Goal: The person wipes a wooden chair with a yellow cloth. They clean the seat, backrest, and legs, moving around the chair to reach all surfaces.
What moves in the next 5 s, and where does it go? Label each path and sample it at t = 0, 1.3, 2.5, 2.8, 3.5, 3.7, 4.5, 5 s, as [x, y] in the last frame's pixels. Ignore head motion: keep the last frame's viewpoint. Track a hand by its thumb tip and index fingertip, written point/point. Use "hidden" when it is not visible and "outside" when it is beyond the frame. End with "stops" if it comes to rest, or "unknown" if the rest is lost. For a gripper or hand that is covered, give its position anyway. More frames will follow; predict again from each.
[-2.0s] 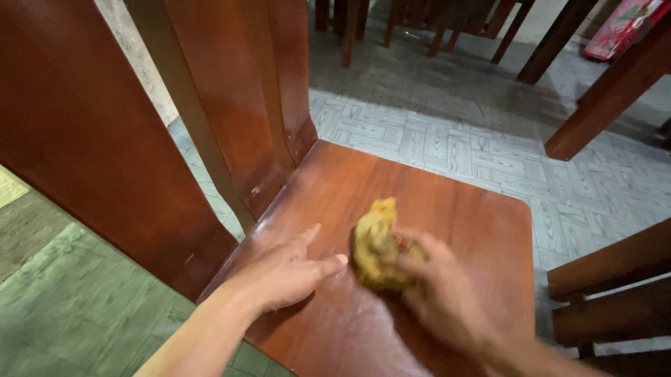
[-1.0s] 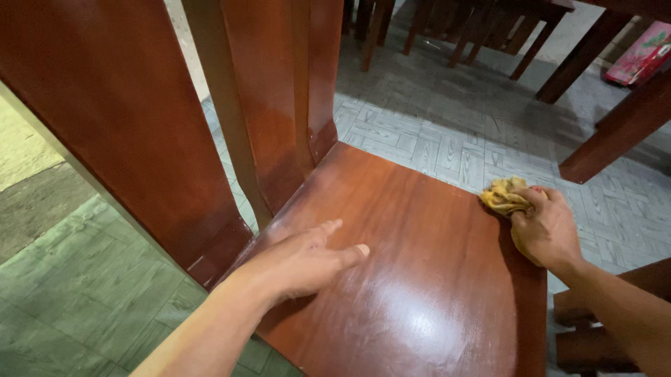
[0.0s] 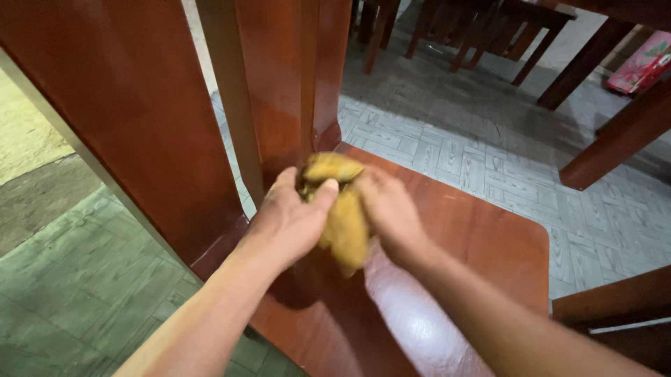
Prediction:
yellow cloth: [339, 207] [362, 206] [335, 140] [326, 126] [326, 23] [330, 90] [341, 187] [302, 270]
left hand: [337, 183]/[305, 169] [335, 210]/[325, 206] [302, 181]/[249, 175] [319, 187]/[241, 170] [317, 189]/[242, 171] [317, 190]/[244, 171] [319, 185]/[240, 169] [320, 184]/[241, 167]
right hand: [358, 178]/[343, 174] [348, 211]/[371, 159] [340, 116]/[323, 121] [324, 104]/[313, 103] [321, 18]/[327, 6] [322, 89]/[319, 80] [328, 219]/[332, 178] [322, 326]/[300, 281]

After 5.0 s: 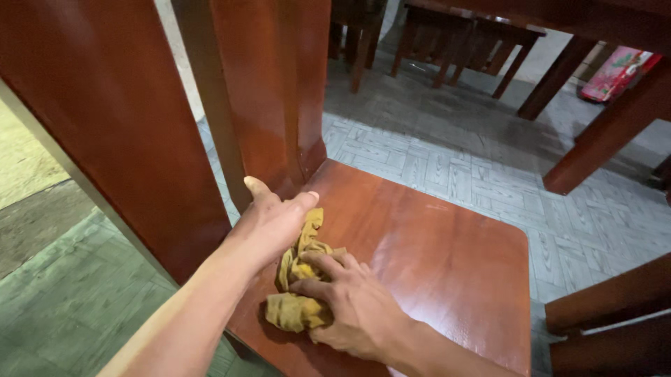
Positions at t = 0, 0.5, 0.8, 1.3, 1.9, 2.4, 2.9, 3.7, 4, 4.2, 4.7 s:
yellow cloth: [298, 276] [386, 211] [392, 212] [316, 268] [444, 222] [402, 207] [283, 286] [430, 226] [378, 237] [342, 274] [412, 260]
left hand: [313, 194]/[239, 180] [319, 196]/[255, 171] [320, 199]/[260, 169] [320, 200]/[263, 170] [321, 198]/[264, 172] [320, 202]/[266, 176] [317, 206]/[265, 181] [326, 205]/[280, 186] [327, 206]/[280, 189] [327, 205]/[280, 188] [327, 211]/[290, 194]
right hand: [318, 330]/[296, 287] [400, 240]/[400, 195] [389, 234]/[393, 196] [335, 316]/[314, 268] [449, 247]/[454, 213] [394, 218]/[403, 193] [299, 324]/[273, 289] [434, 241]/[437, 216] [382, 266]/[375, 230] [354, 320]/[331, 279] [443, 302]/[416, 255]

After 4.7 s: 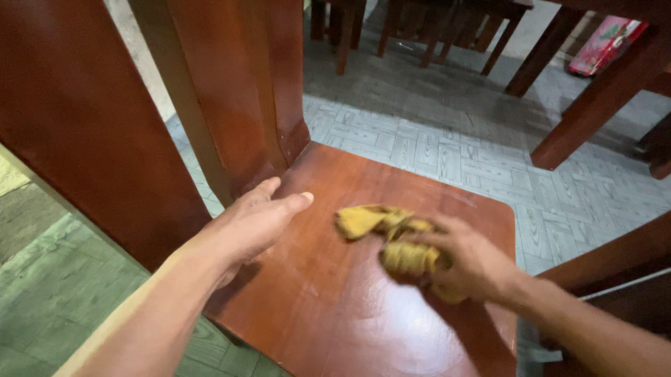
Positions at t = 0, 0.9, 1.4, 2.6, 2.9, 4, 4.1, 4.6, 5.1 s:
yellow cloth: [401, 243] [410, 315] [386, 251] [396, 256] [405, 196] [429, 216] [419, 211] [318, 224] [376, 252]
left hand: [308, 198]/[271, 182] [313, 201]/[280, 190] stops
right hand: [432, 283]/[404, 238] [432, 361]/[406, 338] [415, 289]/[395, 256] [411, 287]/[395, 245] [414, 213]/[415, 185] [438, 235]/[439, 203] [425, 226]/[427, 195] [327, 257]/[315, 228] [409, 286]/[390, 241]

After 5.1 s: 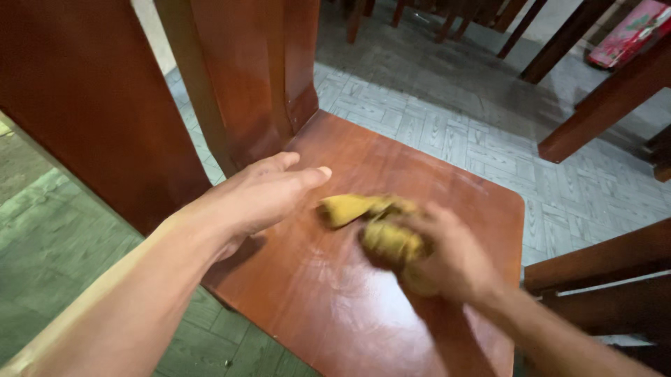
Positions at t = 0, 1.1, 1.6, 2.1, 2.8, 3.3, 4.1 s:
yellow cloth: [383, 230] [308, 273] [443, 200] [377, 150] [319, 254] [474, 187] [377, 168]
left hand: [326, 173]/[290, 157] [328, 172]/[289, 152] [326, 172]/[285, 150] [331, 173]/[287, 152] [333, 182]/[292, 157] [338, 180]/[300, 160] [339, 179]/[298, 158]
right hand: [415, 267]/[399, 221] [333, 334]/[302, 285] [459, 219]/[455, 189] [383, 163]/[377, 142] [346, 294]/[311, 244] [489, 214]/[486, 185] [378, 176]/[377, 150]

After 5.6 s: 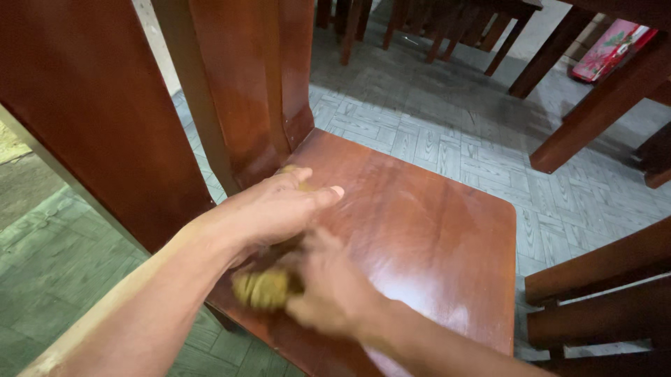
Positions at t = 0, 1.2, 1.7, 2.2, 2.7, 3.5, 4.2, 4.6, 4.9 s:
yellow cloth: [270, 274] [302, 272] [357, 228] [401, 174] [253, 265] [321, 156] [305, 108] [293, 44] [266, 30]
left hand: [339, 193]/[301, 173] [339, 192]/[302, 171] [343, 191]/[302, 171] [341, 193]/[300, 168] [330, 195]/[291, 170] [325, 197]/[300, 189] [266, 139]/[221, 135] [285, 141]/[205, 120] [258, 92]/[191, 53]
right hand: [279, 296]/[263, 255] [325, 333]/[287, 287] [382, 266]/[352, 221] [395, 186]/[400, 165] [260, 274]/[250, 244] [330, 180]/[326, 154] [313, 84]/[301, 86] [303, 18]/[288, 14] [268, 8]/outside

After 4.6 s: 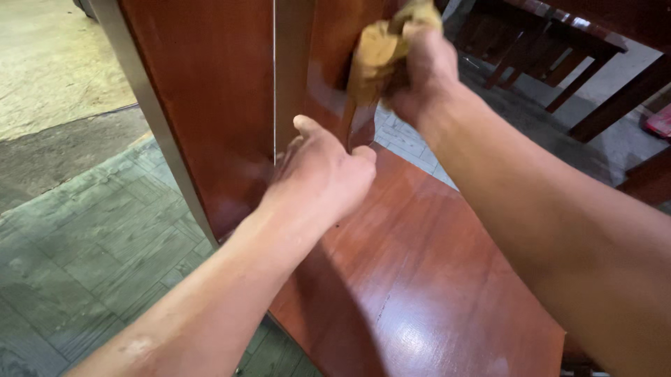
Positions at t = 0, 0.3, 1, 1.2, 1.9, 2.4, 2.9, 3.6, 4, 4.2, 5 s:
yellow cloth: [386, 52] [371, 37] [343, 124] [363, 121] [392, 195] [400, 189] [409, 185] [418, 186] [406, 190] [402, 181] [390, 146]
left hand: [366, 151]/[290, 114] [358, 99]/[298, 50] [352, 163]/[297, 139] [371, 173]/[316, 133] [373, 184]/[325, 143] [363, 225]/[329, 181] [371, 252]/[342, 217] [379, 269]/[349, 232] [372, 273]/[342, 236] [375, 268]/[346, 234] [389, 259]/[355, 220]
right hand: [404, 29]/[388, 22] [382, 16]/outside [332, 136]/[326, 128] [353, 132]/[358, 101] [381, 245]/[390, 194] [394, 235]/[400, 193] [399, 237]/[407, 193] [407, 237]/[411, 190] [402, 240]/[404, 195] [396, 232]/[388, 177] [377, 171]/[375, 146]

